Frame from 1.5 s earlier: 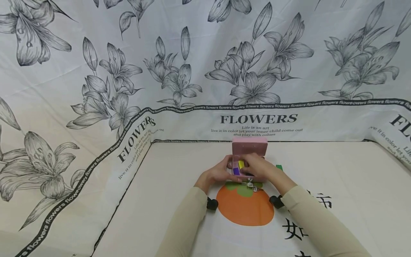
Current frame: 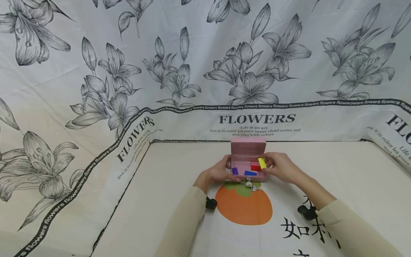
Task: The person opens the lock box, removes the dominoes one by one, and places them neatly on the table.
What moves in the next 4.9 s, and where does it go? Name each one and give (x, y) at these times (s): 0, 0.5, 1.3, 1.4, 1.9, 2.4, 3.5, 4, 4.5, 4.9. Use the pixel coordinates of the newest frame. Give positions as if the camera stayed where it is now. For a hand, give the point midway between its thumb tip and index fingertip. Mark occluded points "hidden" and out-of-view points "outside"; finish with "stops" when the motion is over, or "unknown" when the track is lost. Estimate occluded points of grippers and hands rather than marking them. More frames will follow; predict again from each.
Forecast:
yellow domino: (262, 163) (273, 165) (287, 168) stops
right hand: (267, 164) (277, 166) (291, 170) (292, 170) (291, 169) (291, 169) (288, 164) (277, 164) (267, 164) (262, 164)

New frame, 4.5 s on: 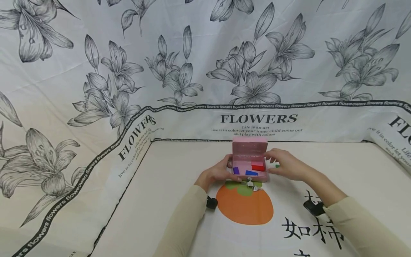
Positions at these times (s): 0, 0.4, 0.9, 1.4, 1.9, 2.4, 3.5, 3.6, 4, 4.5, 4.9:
blue domino: (252, 173) (252, 173) (252, 173) (252, 173) (248, 168) (247, 169) (245, 168) (245, 168) (245, 165) (249, 163) (252, 163)
right hand: (268, 164) (263, 164) (256, 167) (256, 170) (252, 170) (251, 171) (248, 171) (248, 170) (248, 167) (251, 165) (255, 164)

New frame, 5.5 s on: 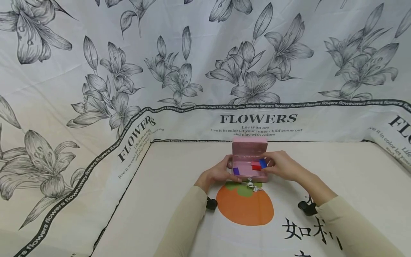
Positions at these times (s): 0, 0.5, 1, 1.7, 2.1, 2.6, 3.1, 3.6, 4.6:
blue domino: (263, 163) (274, 164) (286, 165) (299, 165) (302, 166) (299, 168) stops
right hand: (265, 165) (276, 166) (288, 167) (301, 167) (304, 168) (301, 169) (301, 170) (303, 167) (294, 164)

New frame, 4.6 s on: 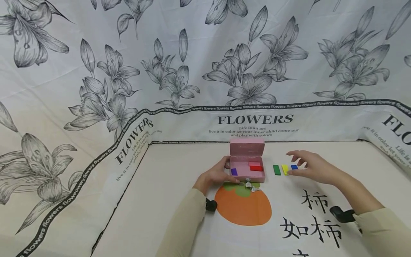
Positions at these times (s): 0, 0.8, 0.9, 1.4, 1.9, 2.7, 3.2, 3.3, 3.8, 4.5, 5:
right hand: (291, 164) (268, 165) (266, 165) (257, 167) (250, 167) (242, 167) (241, 169) stops

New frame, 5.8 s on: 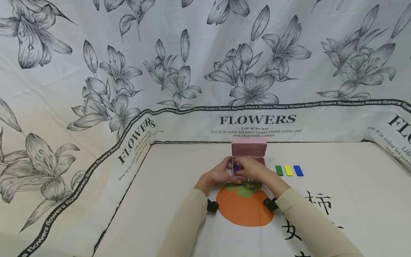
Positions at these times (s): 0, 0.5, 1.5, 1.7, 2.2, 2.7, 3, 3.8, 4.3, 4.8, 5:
purple domino: (236, 168) (241, 166) (255, 165) (259, 164) (270, 164) (286, 165) (297, 166) (308, 168) stops
right hand: (240, 170) (243, 167) (258, 165) (261, 165) (272, 166) (288, 168) (300, 168) (311, 169) stops

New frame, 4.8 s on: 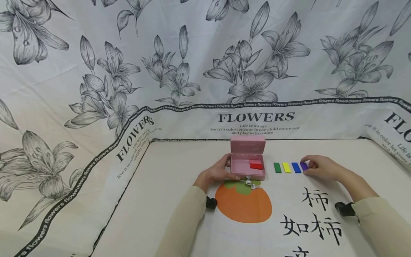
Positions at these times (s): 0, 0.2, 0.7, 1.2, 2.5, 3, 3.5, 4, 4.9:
red domino: (256, 166) (256, 166) (256, 166) (256, 166) (256, 166) (255, 166) (251, 170) (252, 171) (246, 168)
right hand: (307, 167) (308, 166) (313, 167) (303, 164) (260, 165) (259, 164) (258, 166) (260, 168) (253, 169)

